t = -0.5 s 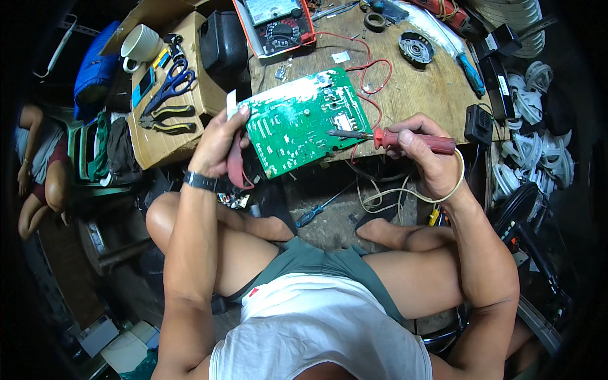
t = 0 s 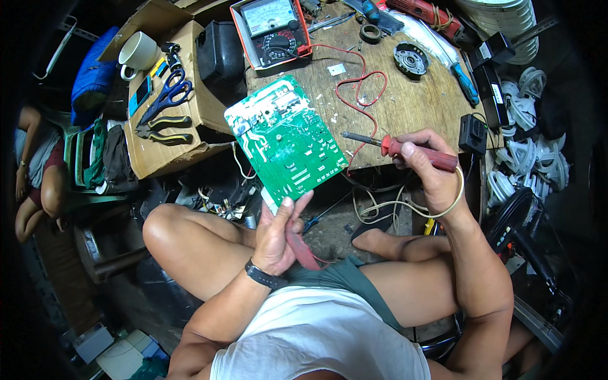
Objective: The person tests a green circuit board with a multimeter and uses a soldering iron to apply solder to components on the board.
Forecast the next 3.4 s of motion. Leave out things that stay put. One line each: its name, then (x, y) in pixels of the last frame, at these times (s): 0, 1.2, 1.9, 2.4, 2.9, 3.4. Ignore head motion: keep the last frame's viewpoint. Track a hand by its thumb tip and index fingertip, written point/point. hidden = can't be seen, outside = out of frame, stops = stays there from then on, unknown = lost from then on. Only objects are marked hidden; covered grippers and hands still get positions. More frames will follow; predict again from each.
green circuit board: (286, 141) (295, 154) stops
red-handled soldering iron: (399, 149) (375, 139) (376, 146) (371, 146) stops
grey-handled utility knife: hidden (267, 136) (299, 136) (303, 134) (309, 132) (310, 130)
left hand: (288, 199)/(285, 181) (259, 143)/(263, 122) (293, 144)/(298, 126) (294, 147)/(301, 128) (297, 148)/(305, 131) (298, 150)/(304, 131)
right hand: (403, 147)/(396, 145) (379, 138)/(377, 136) (385, 147)/(384, 143) (382, 153)/(387, 143) stops

